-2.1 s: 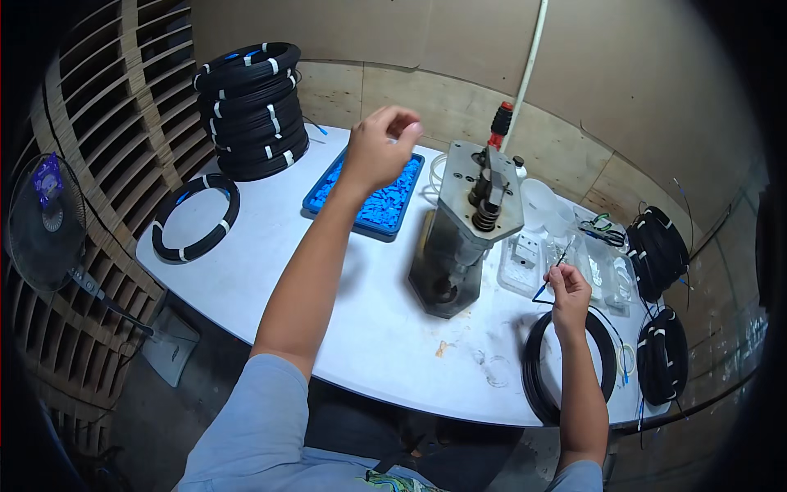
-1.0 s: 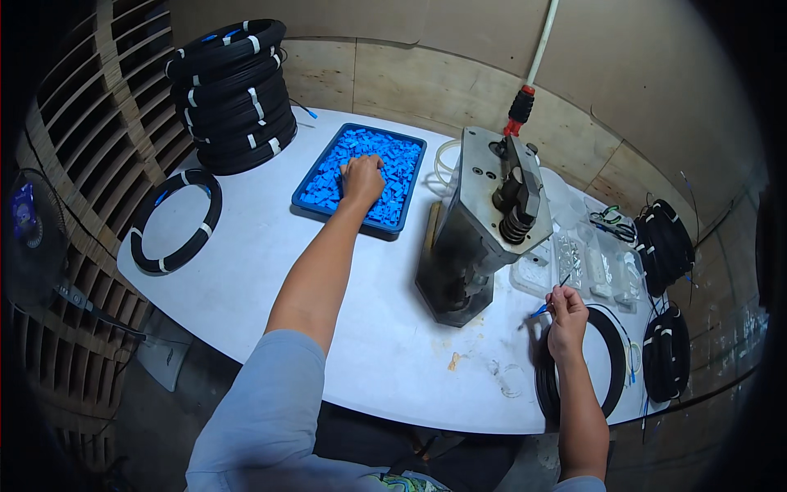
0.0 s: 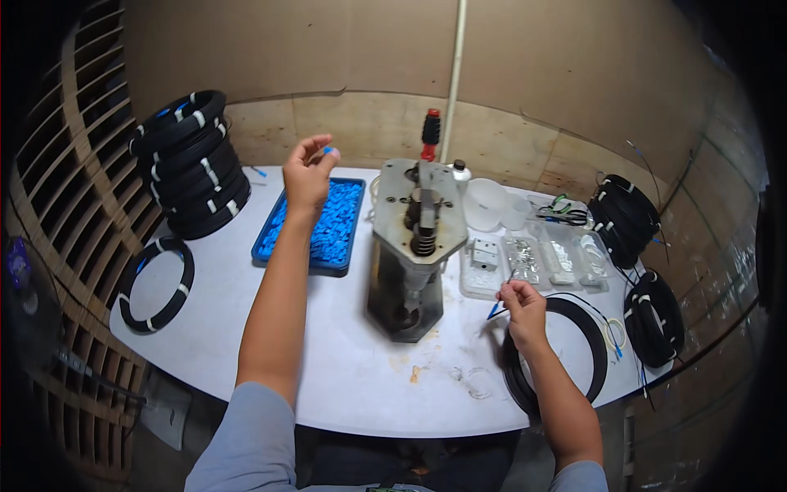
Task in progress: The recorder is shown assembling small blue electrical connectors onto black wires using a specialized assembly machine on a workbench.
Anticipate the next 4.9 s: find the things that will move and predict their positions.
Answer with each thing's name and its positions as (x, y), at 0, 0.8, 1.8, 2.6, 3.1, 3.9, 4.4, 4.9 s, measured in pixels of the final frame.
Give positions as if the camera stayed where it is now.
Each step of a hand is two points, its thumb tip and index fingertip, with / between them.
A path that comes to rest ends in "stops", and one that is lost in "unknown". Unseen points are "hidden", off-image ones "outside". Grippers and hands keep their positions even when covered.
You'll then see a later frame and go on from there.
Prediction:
small blue connector housing: (327, 150) (528, 225) (533, 235) (535, 243) stops
black coiled cable with blue boot: (502, 300) (521, 285) (528, 289) stops
left hand: (335, 151)/(328, 137) (526, 225)/(528, 211) (531, 238)/(534, 223) (533, 247)/(537, 231) (536, 256)/(540, 235) stops
right hand: (503, 286)/(502, 288) (523, 273)/(514, 272) (527, 280)/(520, 280) stops

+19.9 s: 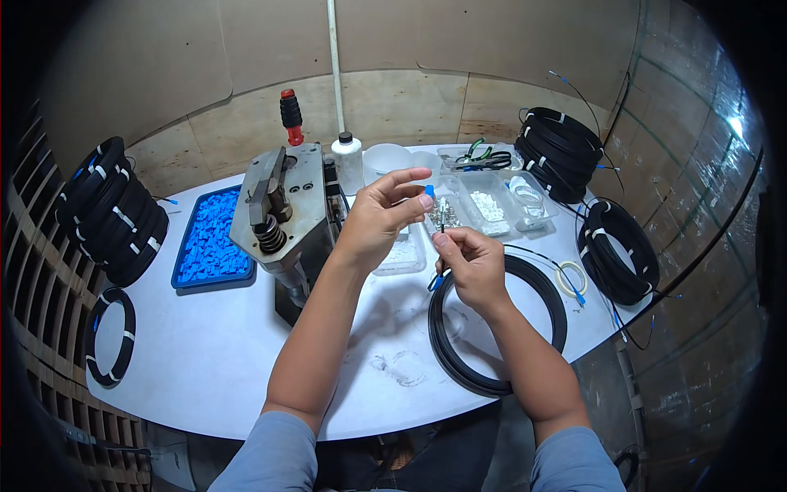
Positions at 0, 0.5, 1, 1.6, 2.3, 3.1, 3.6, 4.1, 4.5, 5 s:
left hand: (429, 200)/(430, 182) (423, 198)/(431, 191) (416, 191)/(428, 194) (410, 185)/(417, 190) (407, 184)/(414, 188) (410, 184)/(415, 187) (409, 185)/(414, 179) (413, 187)/(415, 182) stops

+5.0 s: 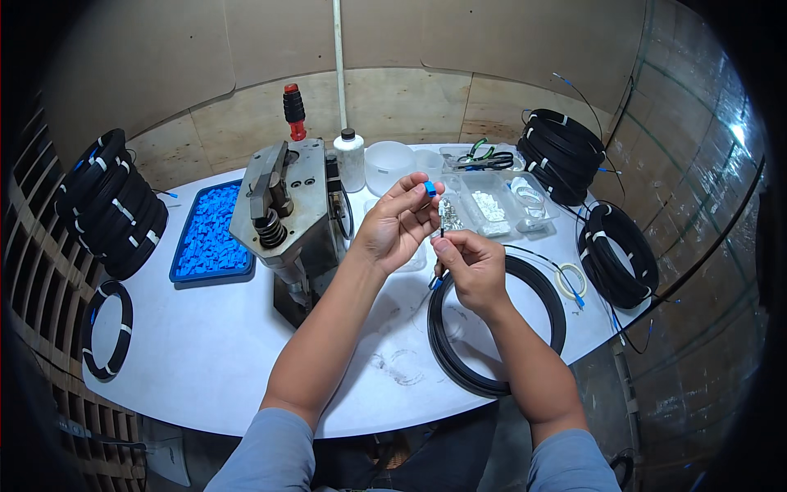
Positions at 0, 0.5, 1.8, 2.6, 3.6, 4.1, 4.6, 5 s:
small blue connector housing: (430, 187) (437, 194) (446, 208) (423, 184) (441, 212) (444, 218) (442, 211) (443, 209)
left hand: (417, 187)/(422, 177) (424, 192)/(431, 181) (441, 222)/(446, 197) (425, 195)/(424, 173) (436, 213)/(442, 199) (440, 218)/(447, 206) (437, 211)/(442, 200) (436, 204)/(448, 197)
right hand: (438, 244)/(433, 242) (439, 241)/(432, 242) (441, 240)/(435, 242) (422, 266)/(420, 248) (443, 239)/(465, 227) (446, 238)/(463, 227) (443, 235)/(439, 235) (440, 236)/(424, 244)

